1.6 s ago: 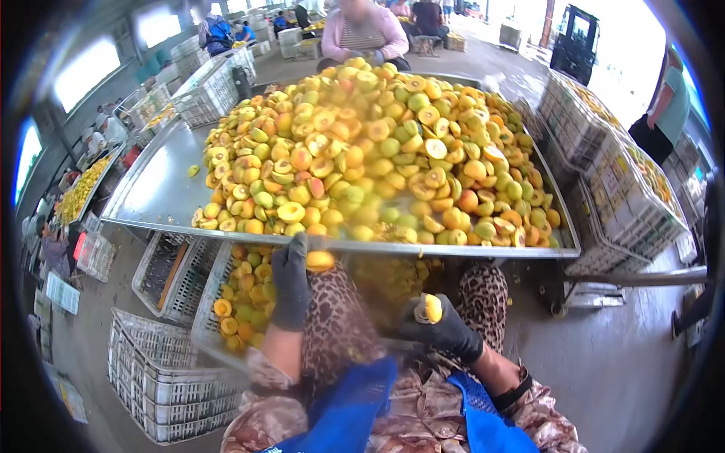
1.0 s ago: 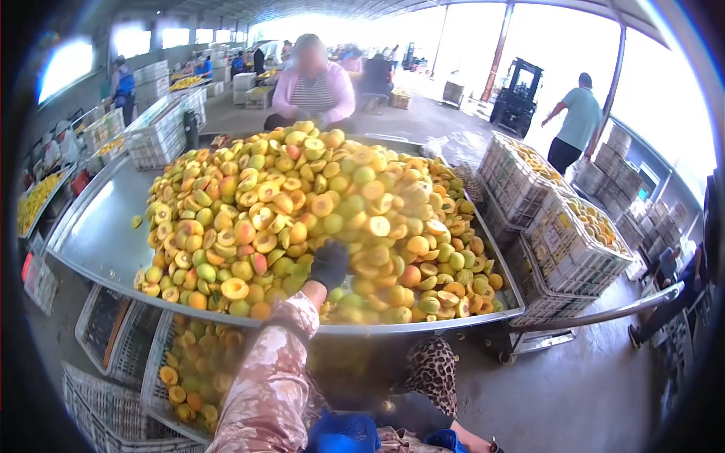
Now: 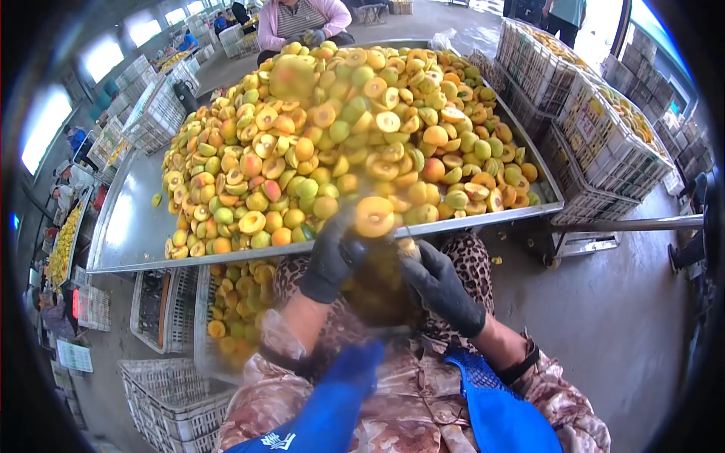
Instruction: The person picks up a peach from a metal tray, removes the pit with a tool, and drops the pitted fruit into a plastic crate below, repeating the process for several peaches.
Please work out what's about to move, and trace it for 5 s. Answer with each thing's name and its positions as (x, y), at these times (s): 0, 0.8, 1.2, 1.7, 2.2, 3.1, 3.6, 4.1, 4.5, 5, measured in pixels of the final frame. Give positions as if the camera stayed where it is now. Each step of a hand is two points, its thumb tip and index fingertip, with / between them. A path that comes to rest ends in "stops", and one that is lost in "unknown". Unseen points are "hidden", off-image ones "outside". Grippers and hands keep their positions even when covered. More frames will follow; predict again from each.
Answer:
pitting tool with wooden handle: (408, 248) (409, 260) (409, 277) (402, 301) (396, 302) (398, 274) (399, 251) (396, 273) (397, 278) (389, 292)
orange-yellow peach half: (374, 216) (393, 242) (396, 264) (386, 306) hidden hidden hidden hidden hidden hidden
yellow peach half: hidden hidden hidden hidden hidden (394, 247) (386, 233) (381, 252) (391, 258) (395, 299)
left hand: (358, 218)/(368, 200) (363, 230)/(391, 217) (371, 246)/(400, 245) (379, 266)/(396, 292) (259, 251)/(259, 246) (384, 244)/(387, 226) (356, 217)/(391, 212) (356, 222)/(389, 235) (358, 224)/(397, 240) (373, 253)/(406, 280)
right hand: (401, 260)/(398, 258) (400, 276)/(401, 270) (394, 291)/(394, 275) (391, 321)/(379, 329) (392, 310)/(398, 302) (397, 246)/(397, 229) (400, 258)/(392, 263) (388, 288)/(392, 284) (388, 291)/(384, 280) (396, 317)/(373, 302)

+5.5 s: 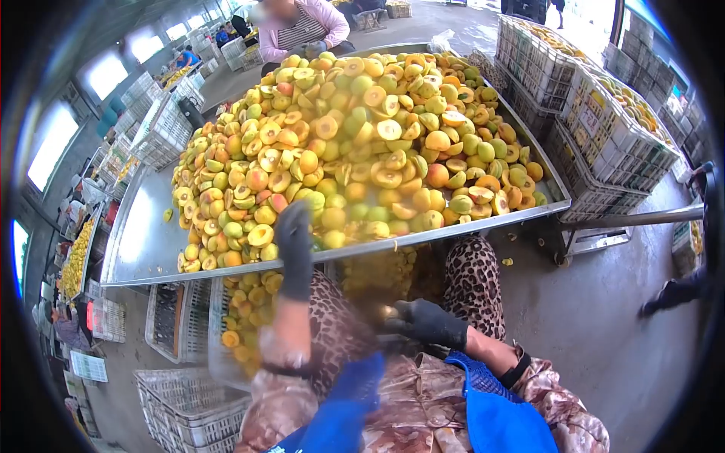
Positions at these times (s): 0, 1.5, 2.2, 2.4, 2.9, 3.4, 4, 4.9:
pitting tool with wooden handle: (389, 313) (420, 265) (420, 283) (417, 292) (399, 299) (385, 305) (431, 277) (422, 265)
yellow peach half: hidden (416, 248) (422, 265) (423, 273) (396, 307) hidden hidden hidden
yellow peach half: hidden hidden hidden hidden hidden hidden (374, 174) (423, 244)
left hand: (303, 212)/(305, 203) (400, 225)/(417, 233) (409, 232)/(425, 252) (399, 250)/(424, 256) (389, 265)/(401, 281) (315, 204)/(308, 191) (376, 172)/(376, 167) (405, 219)/(429, 235)
right hand: (392, 333)/(391, 321) (413, 275)/(410, 265) (414, 295)/(403, 301) (414, 303)/(399, 301) (385, 324)/(370, 306) (381, 320)/(379, 321) (428, 284)/(430, 283) (416, 273)/(407, 282)

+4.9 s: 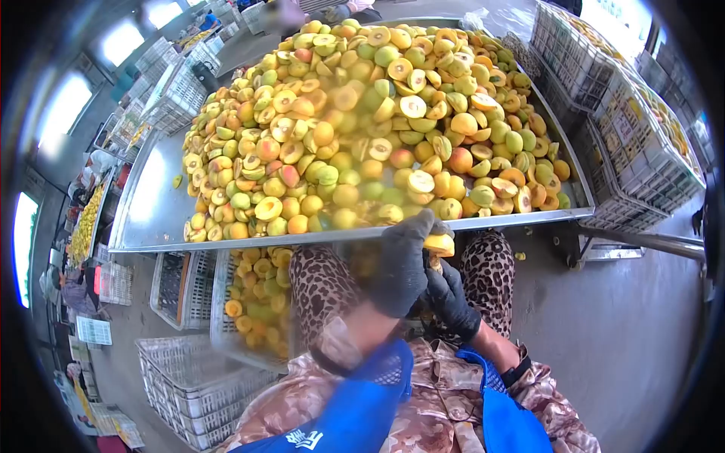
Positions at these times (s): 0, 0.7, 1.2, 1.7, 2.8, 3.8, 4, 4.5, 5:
pitting tool with wooden handle: (434, 262) (401, 297) (461, 271) (418, 221) (425, 266) (428, 242) (420, 247) (414, 266) (408, 281)
red-blushed peach half: hidden hidden hidden (389, 222) (420, 241) (420, 229) (421, 227) (433, 283) (396, 337)
left hand: (422, 214)/(446, 233) (284, 196)/(280, 190) (420, 133)/(424, 119) (382, 220)/(399, 208) (382, 216)/(417, 228) (396, 209)/(428, 215) (402, 214)/(424, 213) (411, 236)/(436, 259) (380, 285)/(396, 314)
right hand: (427, 269)/(416, 277) (403, 309)/(409, 301) (452, 279)/(452, 277) (404, 224)/(399, 214) (401, 273)/(421, 240) (417, 253)/(423, 224) (408, 262)/(402, 251) (417, 307)/(405, 299) (378, 347)/(363, 305)

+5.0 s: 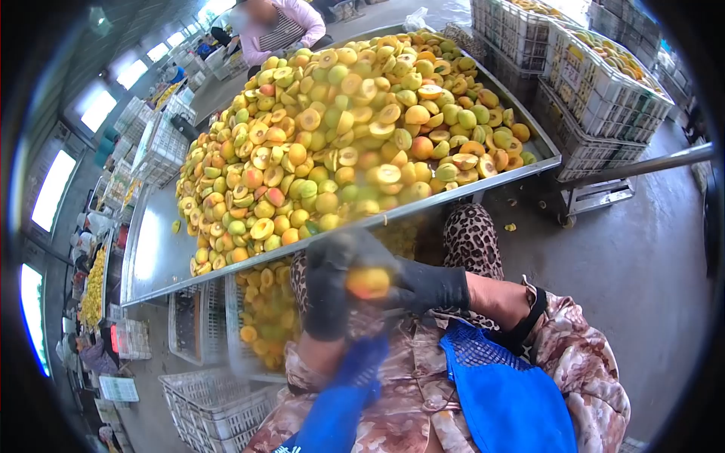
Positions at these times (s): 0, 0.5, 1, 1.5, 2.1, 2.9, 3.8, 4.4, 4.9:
pitting tool with wooden handle: (390, 256) (392, 271) (429, 218) (413, 186) (406, 189) (414, 212) (411, 247) (409, 262) (419, 244)
yellow-green peach half: hidden hidden hidden (392, 160) (399, 175) (407, 183) (370, 224) hidden hidden
left hand: (341, 236)/(366, 265) (321, 161)/(322, 158) (394, 130)/(384, 116) (392, 171)/(391, 148) (372, 158)/(396, 154) (386, 165)/(413, 169) (342, 185)/(369, 207) (432, 108)/(429, 81) (439, 118)/(433, 115)
right hand: (364, 307)/(347, 276) (401, 277)/(408, 270) (423, 230)/(427, 224) (406, 195)/(406, 199) (399, 203)/(397, 203) (408, 220)/(399, 227) (375, 273)/(369, 256) (415, 270)/(424, 268) (419, 254)/(432, 248)

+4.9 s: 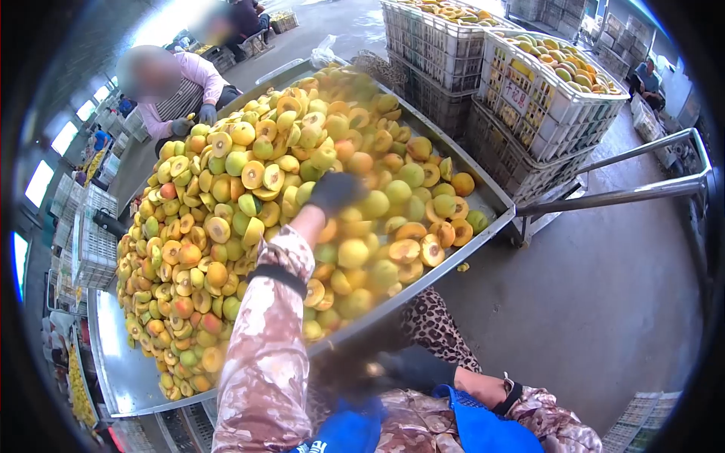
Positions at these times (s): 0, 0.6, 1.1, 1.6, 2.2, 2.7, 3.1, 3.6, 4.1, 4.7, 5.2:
pitting tool with wooden handle: (374, 369) (365, 386) (394, 362) (389, 320) (366, 346) (356, 365) (360, 377) (363, 386) (344, 386) (303, 388) (311, 392)
yellow peach half: hidden hidden hidden (358, 325) (343, 339) (336, 370) (333, 410) (247, 419) hidden hidden hidden
yellow peach half: hidden hidden hidden hidden hidden hidden hidden hidden (273, 338) (279, 391) (281, 403)
left hand: (365, 197)/(357, 190) (328, 261)/(323, 244) (374, 220)/(370, 197) (350, 335)/(348, 306) (338, 350)/(335, 321) (308, 363)/(333, 354) (313, 384)/(339, 396) (216, 399)/(220, 394) (277, 336)/(264, 323) (249, 391)/(268, 371) (255, 391)/(274, 388)
right hand: (377, 382)/(388, 367) (373, 390)/(377, 381) (391, 380)/(404, 365) (386, 307)/(377, 321) (359, 361)/(357, 352) (350, 378)/(342, 357) (359, 402)/(344, 387) (366, 398)/(368, 384) (342, 404)/(344, 392) (312, 422)/(294, 402) (317, 406)/(304, 405)

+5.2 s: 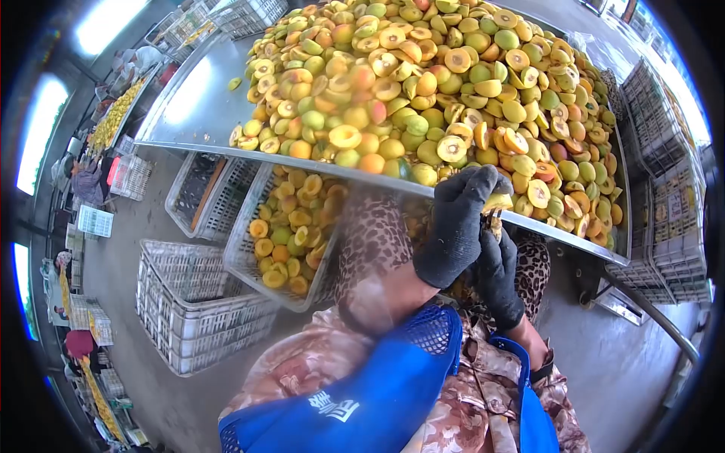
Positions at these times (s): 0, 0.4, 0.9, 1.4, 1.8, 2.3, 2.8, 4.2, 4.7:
pitting tool with wooden handle: (493, 224) (477, 250) (453, 248) (472, 225) (494, 215) (509, 220) (489, 243) (499, 231) (501, 217)
yellow peach half: (496, 203) (495, 240) hidden hidden hidden hidden hidden hidden hidden
greenish-yellow peach half: hidden hidden hidden (451, 162) (496, 194) (508, 201) (477, 228) (496, 213) (498, 190)
left hand: (490, 170)/(504, 185) (513, 201)/(508, 231) (418, 147)/(411, 134) (446, 156)/(455, 144) (477, 175)/(497, 172) (484, 188)/(504, 178) (468, 181)/(488, 203) (478, 182)/(505, 191) (476, 147)/(506, 168)
right hand: (474, 243)/(472, 230) (471, 263)/(461, 246) (453, 265)/(464, 254) (461, 249)/(464, 231) (476, 233)/(482, 201) (494, 240)/(487, 233) (485, 257)/(484, 253) (487, 244)/(493, 227) (482, 221)/(503, 198)

